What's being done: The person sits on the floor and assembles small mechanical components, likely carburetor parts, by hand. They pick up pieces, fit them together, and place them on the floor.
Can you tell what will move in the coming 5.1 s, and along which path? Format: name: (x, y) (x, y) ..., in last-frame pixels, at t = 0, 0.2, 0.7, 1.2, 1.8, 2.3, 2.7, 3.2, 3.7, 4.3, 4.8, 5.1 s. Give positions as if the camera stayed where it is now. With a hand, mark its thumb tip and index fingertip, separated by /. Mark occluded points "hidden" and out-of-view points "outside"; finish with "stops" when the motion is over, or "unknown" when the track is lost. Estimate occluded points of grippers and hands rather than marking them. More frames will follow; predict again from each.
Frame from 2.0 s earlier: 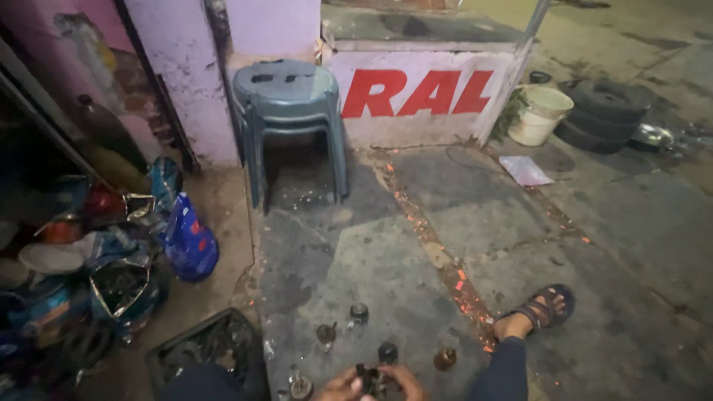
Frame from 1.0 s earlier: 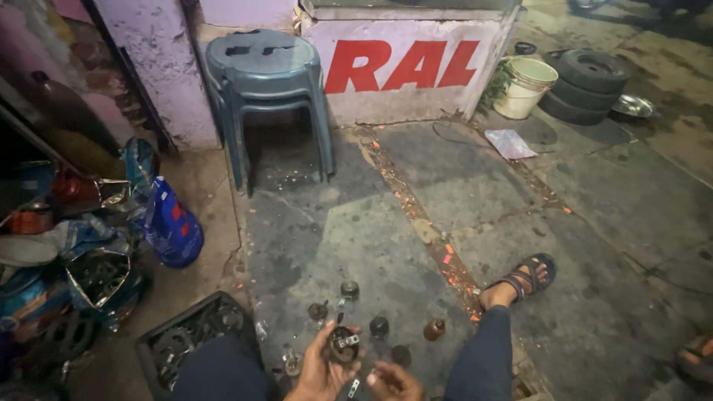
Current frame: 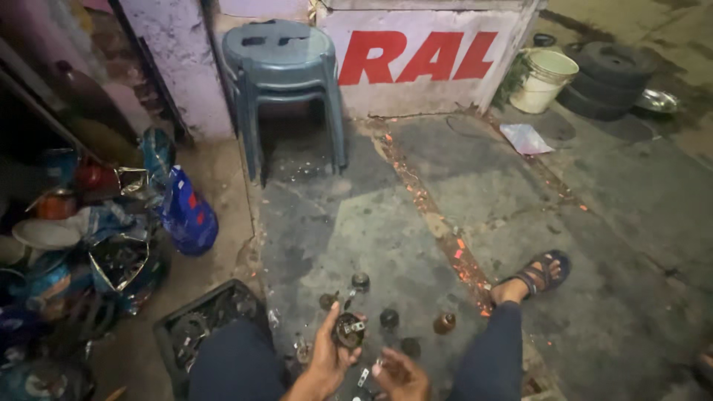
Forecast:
bicycle bell base with gear mechanism and lever: (350, 330) (350, 319) (354, 317) (355, 320) (353, 310) (353, 323) (354, 325) (354, 324) (355, 320) (356, 319) (359, 317) (348, 304)
left hand: (334, 301)/(359, 316) (334, 292)/(358, 309) (338, 287)/(365, 307) (343, 291)/(364, 306) (341, 282)/(363, 300) (342, 296)/(364, 315) (342, 297)/(363, 315) (353, 304)/(359, 290) (360, 309)/(356, 287) (359, 304)/(363, 291) (346, 288)/(369, 306) (342, 276)/(365, 293)
right hand: (375, 364)/(383, 350) (385, 352)/(391, 338) (368, 326)/(371, 312) (363, 326)/(362, 315) (364, 320)/(362, 304) (360, 327)/(363, 321) (364, 329)/(364, 321) (362, 330)/(360, 321) (360, 329)/(368, 320) (367, 327)/(367, 319) (367, 326)/(368, 318) (393, 307)/(401, 284)

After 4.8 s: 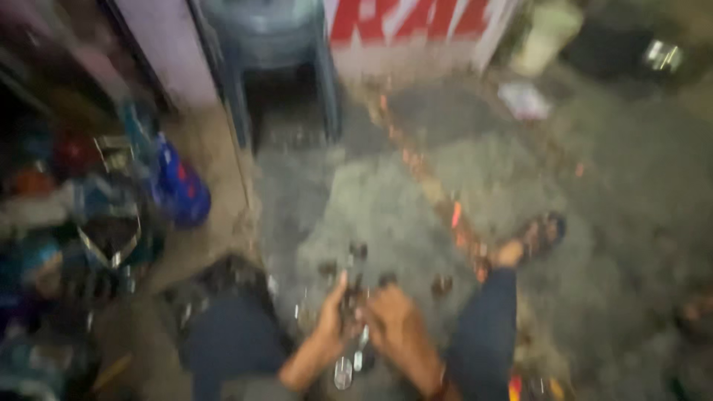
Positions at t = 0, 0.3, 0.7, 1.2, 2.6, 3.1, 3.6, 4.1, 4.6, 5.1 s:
bicycle bell base with gear mechanism and lever: (354, 306) (343, 294) (326, 279) (329, 280) (355, 286) (357, 290) (356, 291) (356, 293) (355, 296) (362, 296)
chrome bell dome with red sticker: (343, 372) (343, 372) (343, 372) (343, 372) (376, 279) (349, 285) (344, 287) (349, 287) (341, 292) (346, 294)
left hand: (341, 277)/(365, 294) (336, 267)/(360, 282) (304, 255)/(338, 269) (306, 254)/(339, 268) (339, 256)/(363, 274) (348, 262)/(371, 279) (351, 262)/(373, 280) (349, 263)/(373, 281) (351, 262)/(375, 283) (357, 266)/(379, 282)
right hand: (362, 317)/(363, 309) (388, 296)/(396, 273) (370, 345)/(371, 332) (372, 361)/(371, 342) (392, 299)/(390, 262) (366, 306)/(363, 269) (362, 310)/(359, 271) (352, 303)/(372, 277) (361, 315)/(357, 275) (357, 318)/(360, 275)

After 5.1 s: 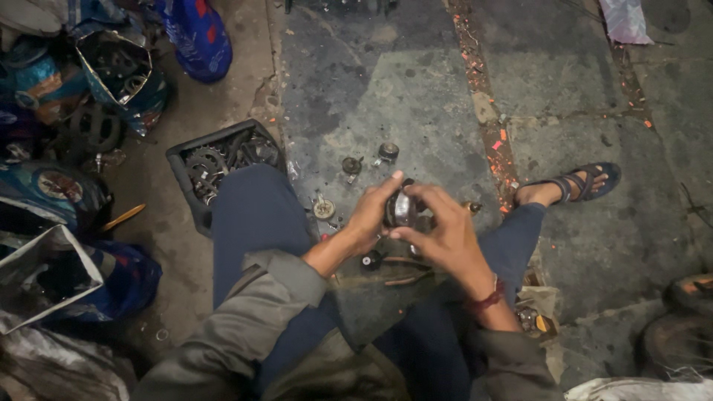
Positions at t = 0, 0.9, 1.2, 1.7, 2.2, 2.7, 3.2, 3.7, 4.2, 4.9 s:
bicycle bell base with gear mechanism and lever: (392, 207) (386, 209) (388, 209) (390, 210) (389, 209) (387, 210) (395, 209) (396, 208) (390, 225) (409, 207)
chrome bell dome with red sticker: (403, 208) (397, 208) (400, 207) (403, 208) (403, 207) (398, 208) (404, 214) (406, 215) (403, 220) (415, 195)
left hand: (397, 173)/(414, 196) (392, 169)/(415, 188) (394, 168)/(416, 193) (394, 167)/(414, 197) (392, 167)/(412, 198) (388, 166)/(410, 196) (387, 181)/(400, 186) (381, 189)/(398, 186) (389, 171)/(412, 216) (424, 218)/(419, 209)
right hand: (391, 232)/(407, 186) (400, 234)/(406, 181) (403, 235)/(410, 176) (402, 233)/(414, 174) (401, 228)/(410, 178) (398, 232)/(406, 181) (393, 235)/(413, 194) (395, 231)/(414, 200) (426, 217)/(424, 202) (433, 207)/(431, 214)

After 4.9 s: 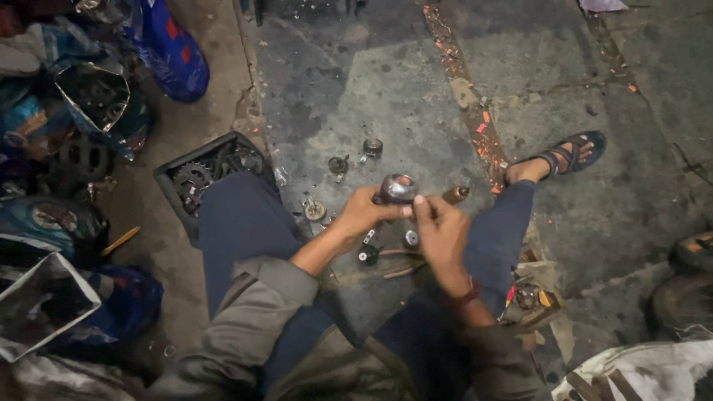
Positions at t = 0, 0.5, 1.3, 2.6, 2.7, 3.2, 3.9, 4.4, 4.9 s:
bicycle bell base with gear mechanism and lever: (394, 200) (389, 209) (385, 205) (379, 203) (378, 204) (375, 210) (328, 168) (361, 196) (371, 202)
chrome bell dome with red sticker: (399, 188) (392, 195) (389, 190) (381, 188) (380, 189) (378, 195) (328, 153) (361, 182) (373, 188)
left hand: (409, 210)/(406, 202) (407, 220)/(401, 190) (399, 215)/(398, 193) (394, 214)/(393, 199) (394, 216)/(393, 206) (394, 221)/(389, 215) (357, 174)/(344, 160) (389, 206)/(379, 197) (389, 213)/(387, 206)
right hand: (418, 198)/(418, 206) (410, 220)/(413, 210) (408, 217)/(420, 204) (403, 212)/(407, 207) (408, 207)/(415, 200) (404, 205)/(420, 190) (379, 224)/(383, 215) (392, 206)/(394, 198) (402, 196)/(410, 188)

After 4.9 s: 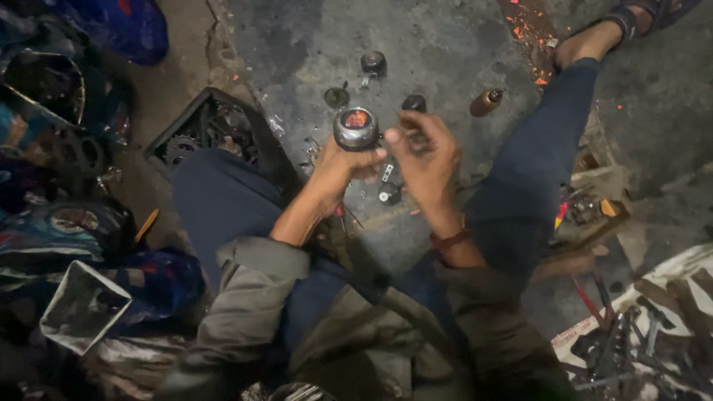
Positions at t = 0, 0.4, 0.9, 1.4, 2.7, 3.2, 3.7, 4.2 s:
bicycle bell base with gear mechanism and lever: (356, 143) (357, 141) (356, 144) (365, 148) (368, 147) stops
chrome bell dome with red sticker: (355, 125) (358, 122) (362, 129) (379, 147) (387, 144) stops
left hand: (380, 153)/(377, 143) (379, 157)/(377, 148) (381, 155)/(364, 129) (366, 159)/(360, 136) (381, 157)/(377, 133) (378, 158)/(374, 133) (377, 161)/(372, 131) (382, 166)/(375, 140)
right hand: (388, 131)/(399, 116) (393, 123)/(406, 106) (401, 136)/(399, 122) (375, 147)/(377, 116) (394, 158)/(387, 103) (385, 164)/(390, 91) (366, 171)/(380, 98) (378, 174)/(372, 103)

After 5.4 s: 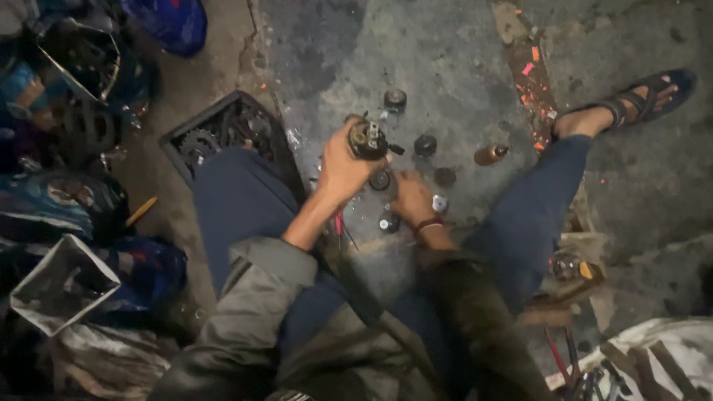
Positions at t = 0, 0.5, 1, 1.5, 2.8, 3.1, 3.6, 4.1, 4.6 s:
bicycle bell base with gear mechanism and lever: (367, 139) (375, 143) (402, 162) (407, 162) (406, 162) (404, 165) (403, 168) stops
black bell dome: (380, 179) (407, 167) (435, 154) (429, 149) (421, 157) (420, 159) (415, 167) (419, 171) (425, 170)
left hand: (387, 160)/(371, 139) (391, 160)/(378, 138) (403, 177)/(400, 155) (406, 177)/(403, 157) (398, 181)/(396, 155) (404, 179)/(403, 154) (420, 182)/(413, 157) (425, 188)/(419, 157) (428, 190)/(425, 159)
right hand: (393, 206)/(395, 178) (394, 162)/(396, 162) (458, 161)/(436, 124) (437, 175)/(442, 106) (427, 178)/(419, 135) (426, 164)/(433, 141) (417, 158)/(432, 136) (415, 199)/(428, 136) (426, 203)/(432, 124)

